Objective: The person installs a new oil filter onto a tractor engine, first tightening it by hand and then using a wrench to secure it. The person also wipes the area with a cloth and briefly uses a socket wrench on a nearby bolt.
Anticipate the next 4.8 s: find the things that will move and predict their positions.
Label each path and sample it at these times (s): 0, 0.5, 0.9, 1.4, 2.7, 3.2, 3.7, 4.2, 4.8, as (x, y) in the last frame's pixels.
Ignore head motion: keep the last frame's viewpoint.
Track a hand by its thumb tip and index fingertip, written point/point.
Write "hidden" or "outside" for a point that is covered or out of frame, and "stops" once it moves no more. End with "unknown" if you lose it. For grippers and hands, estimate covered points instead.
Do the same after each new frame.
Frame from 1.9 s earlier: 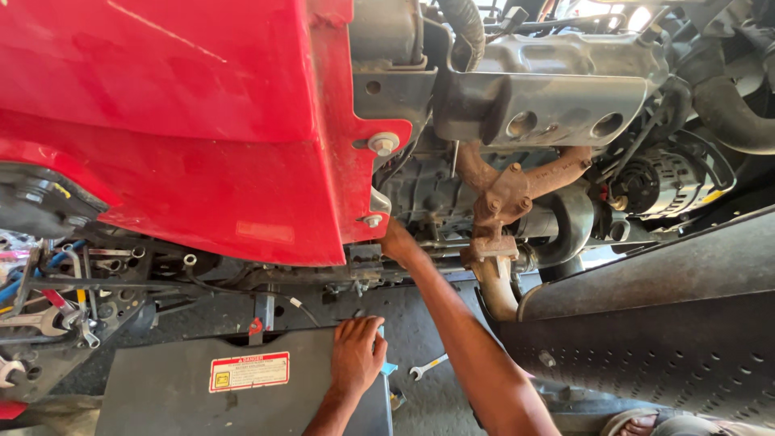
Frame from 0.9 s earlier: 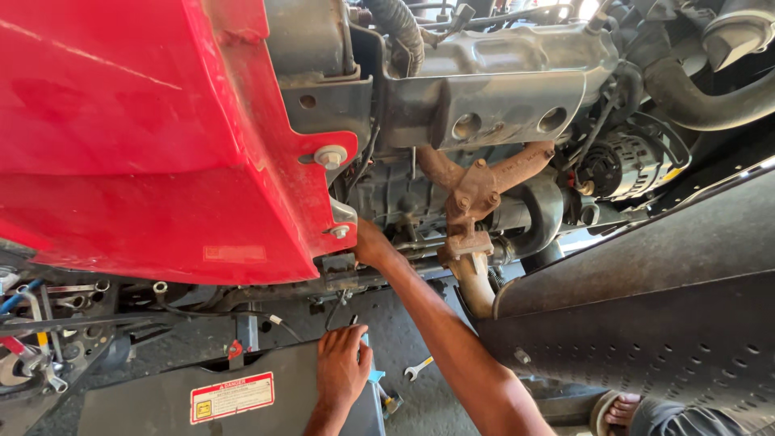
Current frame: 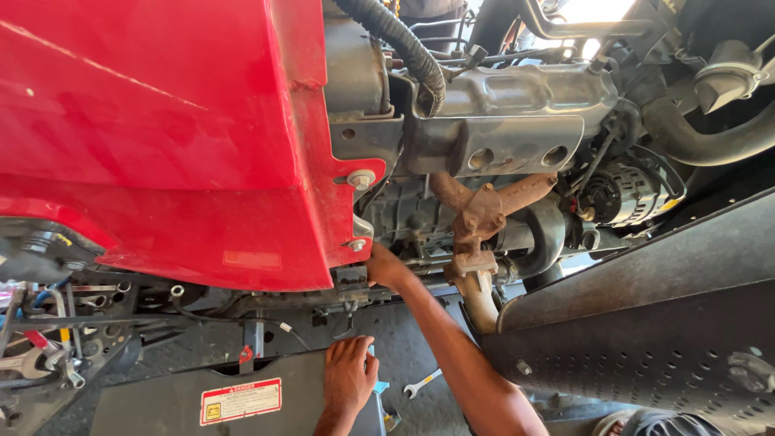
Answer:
metal socket wrench: hidden hidden hidden hidden (381, 279) (405, 281) (397, 253) (390, 255) (419, 276)
right hand: (356, 257)/(349, 256) (354, 264)/(348, 270) (365, 261)/(348, 269) (362, 258)/(349, 267) (381, 281)/(381, 278) (412, 296)/(415, 287) (416, 264)/(420, 261) (402, 242)/(415, 237) (410, 238)/(427, 213)

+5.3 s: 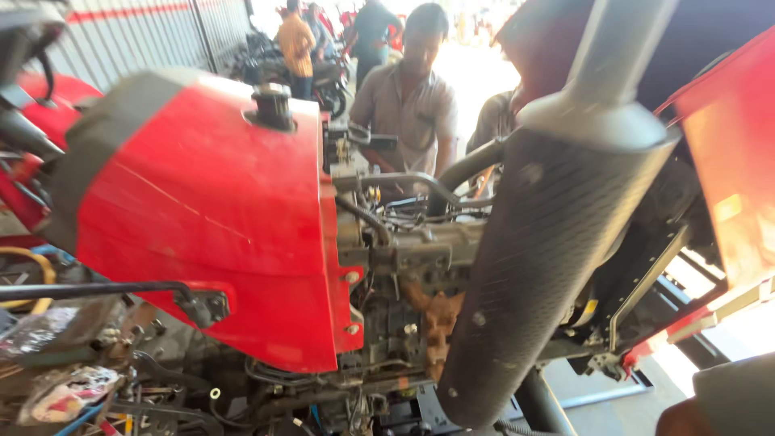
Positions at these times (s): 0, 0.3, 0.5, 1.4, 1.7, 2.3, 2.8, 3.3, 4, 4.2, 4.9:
light blue cloth: hidden hidden hidden (381, 426) outside (377, 408) outside outside outside outside outside
left hand: (372, 420)/(368, 406) (413, 412)/(420, 404) (402, 435)/(419, 421) (341, 416)/(367, 412) (335, 395)/(351, 376) (365, 411)/(380, 387) (346, 419)/(376, 407) (339, 432)/outside outside outside outside
right hand: (381, 409)/(385, 373) (420, 406)/(421, 379) (410, 400)/(405, 377) (382, 399)/(361, 389) (347, 411)/(346, 370) (378, 404)/(382, 367) outside/(350, 405) outside outside outside outside

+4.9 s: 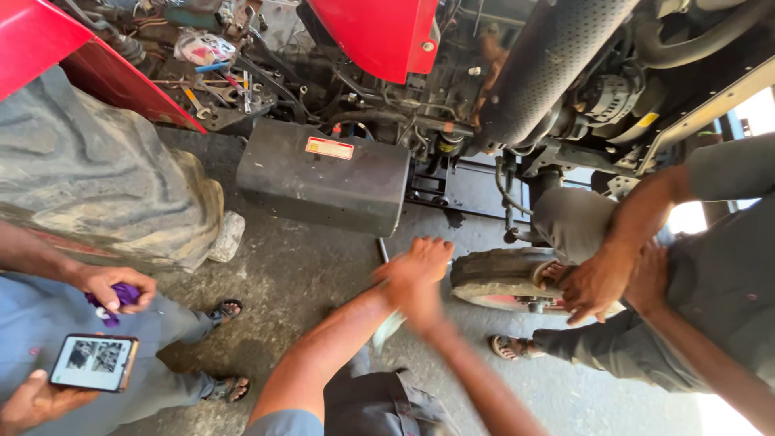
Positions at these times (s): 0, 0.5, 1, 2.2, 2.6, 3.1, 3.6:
light blue cloth: (387, 327) (330, 298) (417, 217) (399, 82) outside outside (418, 33)
left hand: (447, 262)/(447, 255) (435, 196)/(442, 202) (423, 198)/(432, 198) (401, 80)/(403, 69) outside outside (440, 30)/(442, 3)
right hand: (395, 285)/(389, 281) (329, 260)/(324, 250) (434, 183)/(435, 173) (403, 125)/(405, 107) outside outside (447, 34)/(430, 29)

